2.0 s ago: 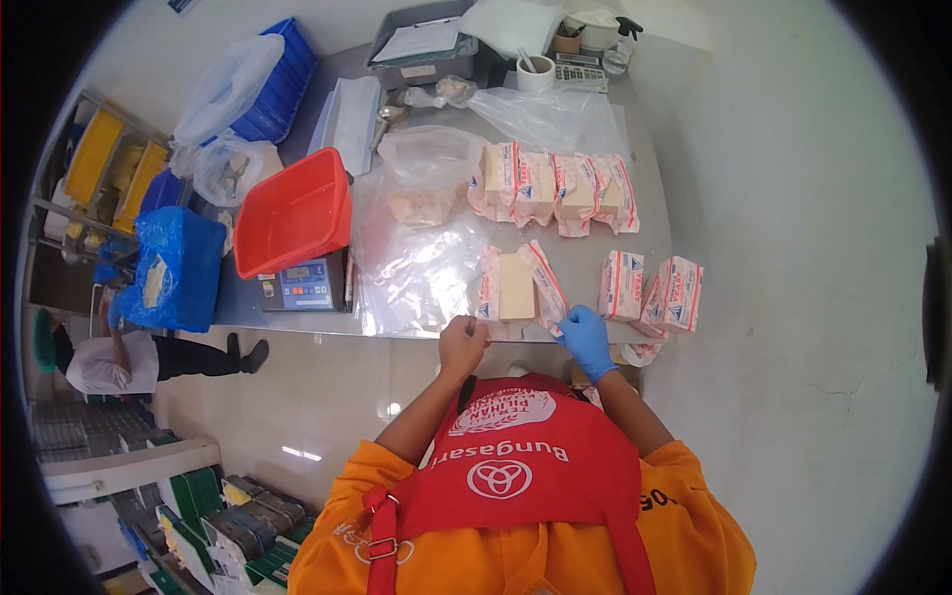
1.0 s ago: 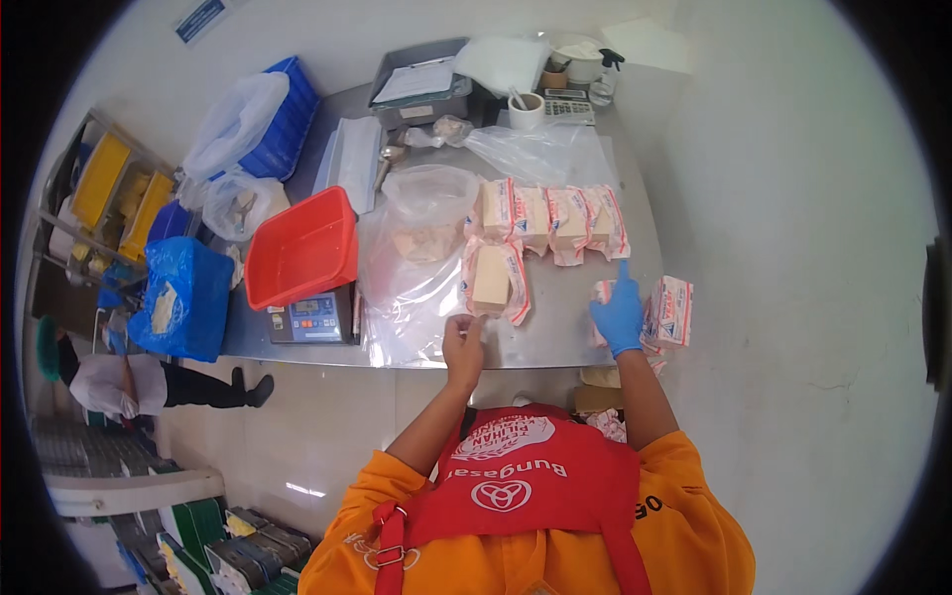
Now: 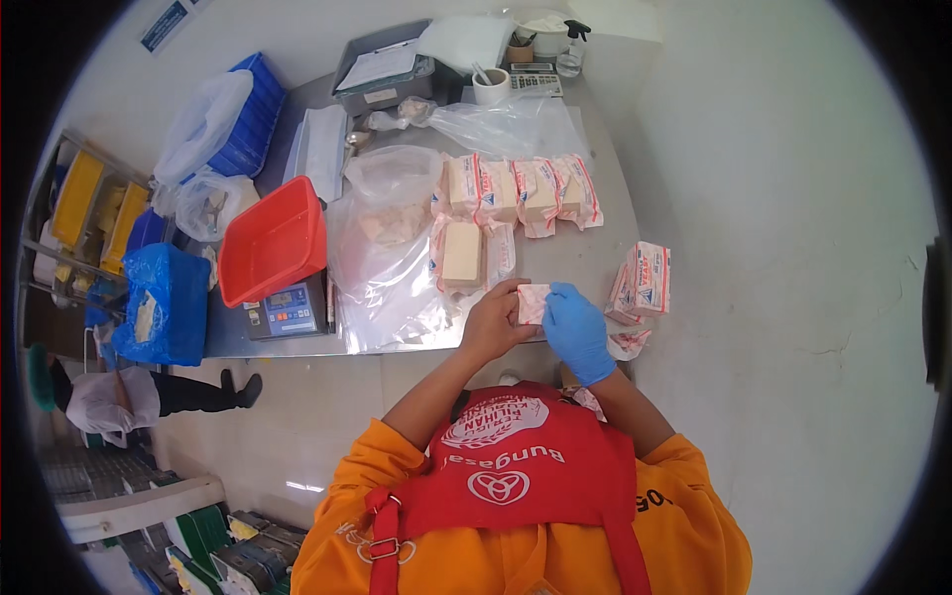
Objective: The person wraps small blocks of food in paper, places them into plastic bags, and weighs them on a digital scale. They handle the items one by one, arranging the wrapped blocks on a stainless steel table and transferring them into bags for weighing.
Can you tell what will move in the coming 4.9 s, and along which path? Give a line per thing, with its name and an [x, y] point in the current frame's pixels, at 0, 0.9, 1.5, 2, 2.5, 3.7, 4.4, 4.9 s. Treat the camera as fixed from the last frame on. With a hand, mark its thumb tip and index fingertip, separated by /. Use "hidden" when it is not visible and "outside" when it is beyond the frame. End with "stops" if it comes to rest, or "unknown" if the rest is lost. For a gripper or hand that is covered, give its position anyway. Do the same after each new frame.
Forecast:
beige food block: hidden hidden hidden [551, 281] [545, 296] [502, 253] stops
red and white paper wrapper: [534, 303] [538, 306] [545, 276] [550, 284] [542, 300] [488, 256] stops
paper-wrapped food block: [650, 278] [650, 278] [650, 278] [650, 278] [650, 278] [650, 278] [598, 265] [556, 303]
left hand: [534, 331]/[511, 314] [523, 307]/[517, 301] [527, 288]/[519, 272] [539, 310]/[522, 301] [502, 329]/[490, 335] [501, 311]/[489, 282] [562, 333]/[555, 288] [549, 331]/[555, 279]
right hand: [548, 312]/[553, 299] [554, 307]/[569, 305] [573, 277]/[568, 277] [548, 328]/[553, 338] [579, 338]/[582, 346] [542, 273]/[552, 238] [600, 287]/[616, 251] [580, 316]/[576, 302]

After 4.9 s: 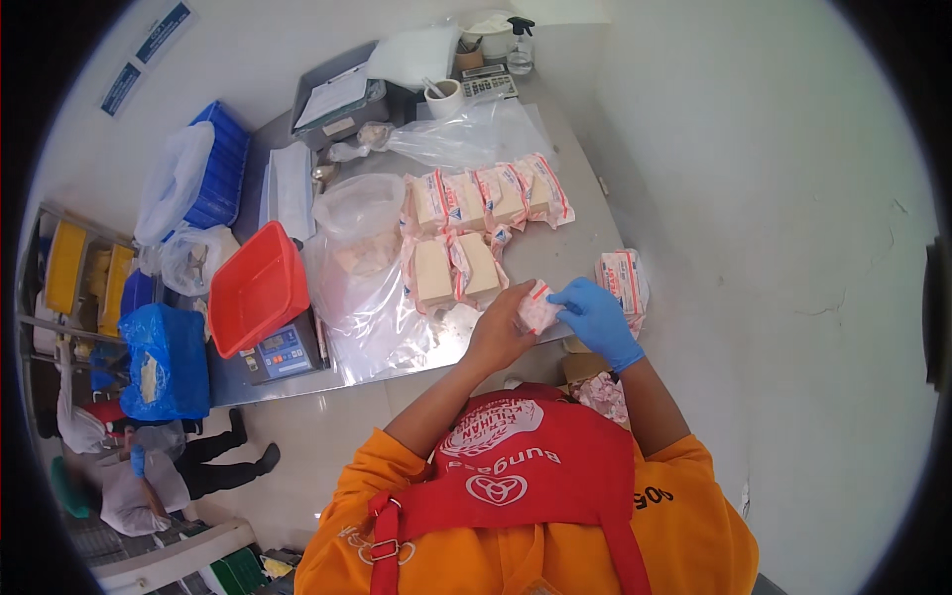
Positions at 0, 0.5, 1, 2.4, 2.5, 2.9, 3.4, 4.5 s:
paper-wrapped food block: [538, 306] [542, 308] [556, 303] [560, 280] [560, 278] [559, 280] [560, 280] [541, 302]
left hand: [535, 335]/[533, 283] [528, 299]/[532, 290] [553, 309]/[545, 302] [534, 318]/[529, 293] [538, 324]/[529, 302] [529, 313]/[520, 310] [538, 320]/[532, 322] [503, 333]/[504, 332]
right hand: [564, 315]/[558, 302] [554, 288]/[552, 282] [567, 300]/[578, 304] [556, 316]/[565, 304] [555, 317]/[564, 318] [552, 318]/[561, 332] [547, 331]/[557, 340] [582, 344]/[582, 348]

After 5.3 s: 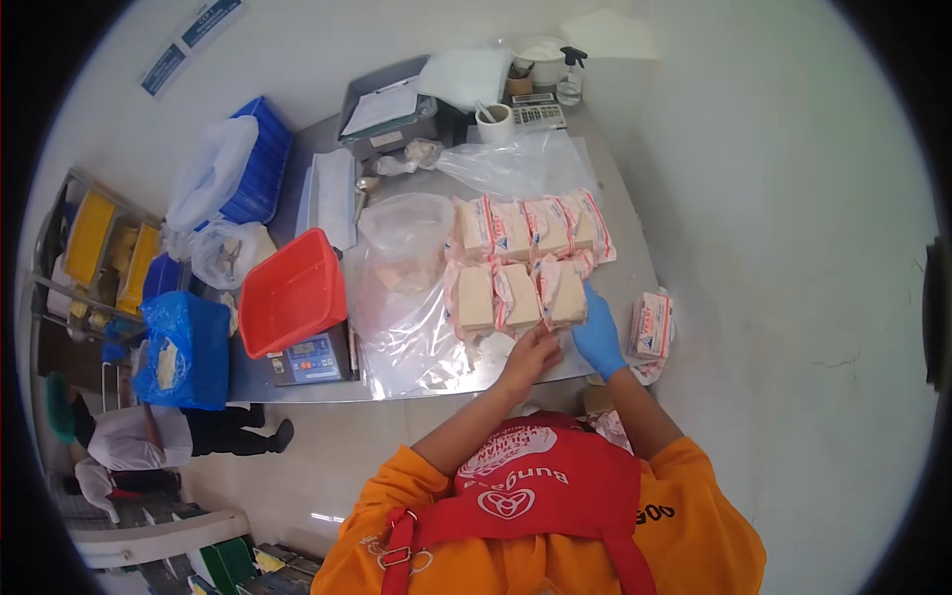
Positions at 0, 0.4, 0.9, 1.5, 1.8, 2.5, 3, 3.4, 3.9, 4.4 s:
paper-wrapped food block: [652, 324] [640, 322] [597, 313] [608, 340] [606, 337] [602, 346] [620, 333] [626, 325] [627, 328] [619, 336]
left hand: [550, 338]/[550, 328] [530, 350]/[538, 346] [579, 349]/[572, 319] [599, 330]/[608, 318] [594, 322]/[584, 319] [584, 341]/[580, 340] [602, 307]/[600, 296] [603, 356]/[594, 339] [584, 343]/[579, 338] [585, 362]/[587, 355]
right hand: [577, 327]/[587, 284] [646, 295]/[669, 261] [607, 335]/[617, 299] [630, 333]/[627, 326] [626, 324]/[637, 325] [625, 345]/[627, 342] [642, 335]/[643, 324] [627, 349]/[627, 342] [613, 364]/[616, 367] [627, 370]/[631, 381]

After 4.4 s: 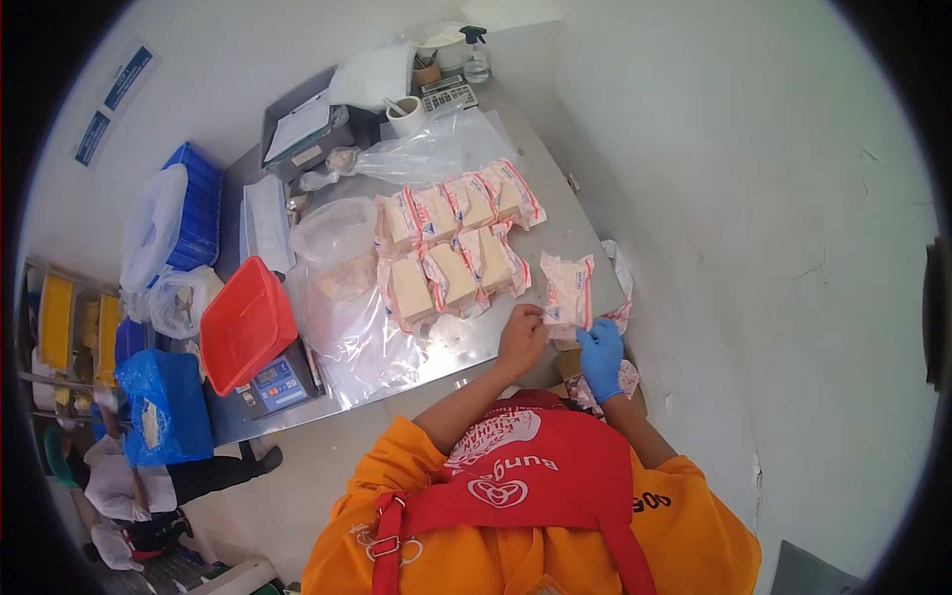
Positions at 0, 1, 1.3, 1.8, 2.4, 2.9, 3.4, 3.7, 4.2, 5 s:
paper-wrapped food block: [567, 293] [554, 287] [532, 245] stops
clear plastic bag: [430, 152] [430, 152] [430, 152] [414, 161] [324, 133] [223, 231] [180, 358] [186, 345] [248, 317] [220, 326]
left hand: [541, 326]/[542, 319] [528, 312]/[527, 315] [488, 342]/[493, 343] [384, 415]/[390, 413] [256, 389]/[253, 368] [141, 379]/[137, 355] [172, 346]/[170, 337] [188, 371]/[180, 347] [233, 355]/[214, 334] [293, 425]/[275, 400]
right hand: [586, 325]/[592, 336] [573, 321]/[575, 277] [568, 267]/[555, 236] [434, 175]/[434, 163] [334, 119]/[341, 104] [228, 200]/[233, 182] [188, 382]/[191, 352] [197, 366]/[187, 360] [257, 355]/[251, 317] [324, 293]/[323, 284]

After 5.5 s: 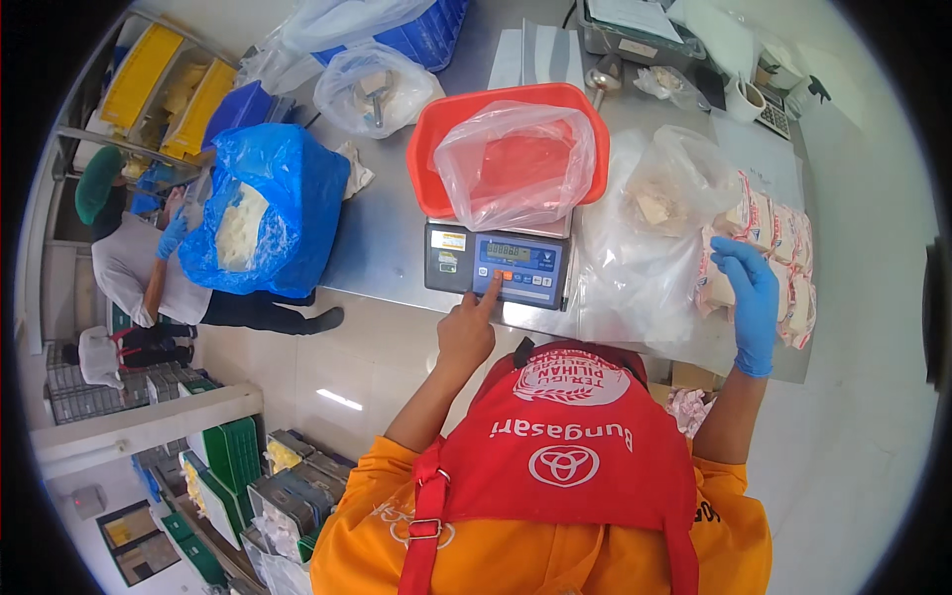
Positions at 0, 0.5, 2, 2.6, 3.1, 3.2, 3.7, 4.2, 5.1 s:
beige food block: [717, 283] [717, 283] [693, 274] [632, 284] [680, 287] [680, 282] [520, 165] [499, 145] [496, 144]
red and white paper wrapper: [705, 283] [705, 283] [685, 278] [627, 291] [663, 295] [661, 290] [512, 175] [563, 132] [538, 62]
clear plastic bag: [513, 164] [513, 164] [513, 164] [513, 164] [513, 164] [513, 164] [486, 128] [498, 131] [515, 147]
left hand: [479, 322]/[497, 274] [548, 320]/[550, 288] [677, 270]/[675, 277] [609, 285]/[610, 288] [636, 286]/[645, 279] [628, 286]/[641, 279] [477, 194]/[484, 131] [506, 191]/[473, 109] [499, 177]/[448, 120]
right hand: [728, 261]/[720, 244] [761, 296]/[757, 279] [719, 240]/[720, 244] [672, 266]/[663, 276] [713, 279]/[690, 261] [711, 271]/[685, 250] [567, 132]/[544, 133] [597, 95]/[597, 90] [581, 55]/[556, 4]

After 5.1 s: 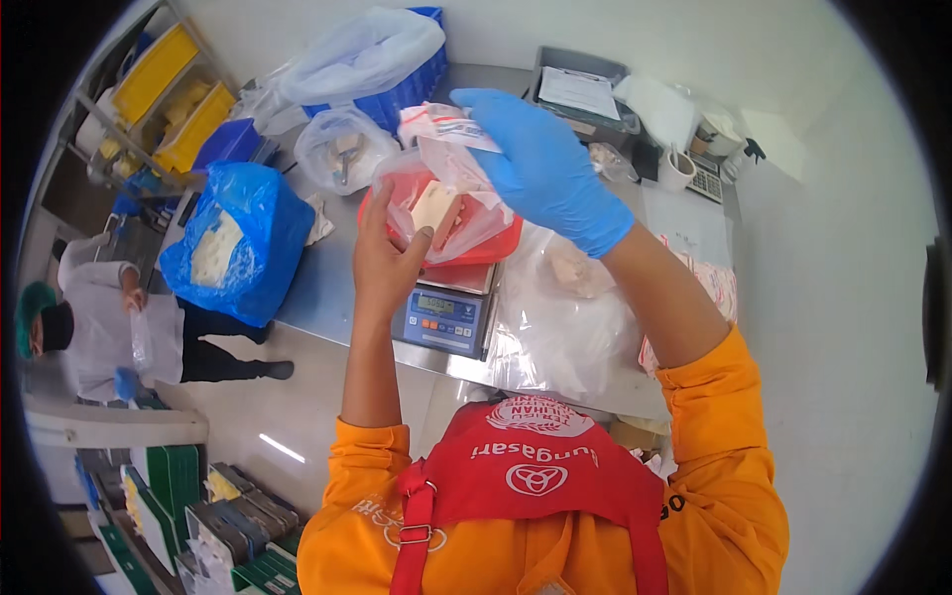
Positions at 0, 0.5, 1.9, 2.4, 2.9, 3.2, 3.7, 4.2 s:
red and white paper wrapper: [451, 144] [498, 115] [709, 257] [705, 264] stops
beige food block: [668, 336] [668, 336] [668, 336] [662, 333] [619, 355] [658, 344] [451, 179] [411, 216]
red and white paper wrapper: [656, 341] [656, 341] [656, 341] [638, 338] [595, 355] [607, 358] stops
clear plastic bag: [443, 211] [456, 205] [455, 202] [455, 202] [455, 202] [455, 202] [438, 220] [414, 191]
left hand: [424, 234]/[390, 185] [435, 221]/[400, 172] [572, 352]/[573, 329] [616, 343]/[608, 331] [579, 358]/[570, 355] [577, 357]/[572, 329] [413, 234]/[397, 188] [377, 197]/[360, 162]
right hand: [475, 139]/[463, 100] [530, 96]/[530, 74] [734, 280]/[728, 288] [661, 355]/[671, 344] [621, 353]/[648, 321] [664, 345]/[662, 318] [455, 181]/[470, 142] [428, 208]/[402, 190]

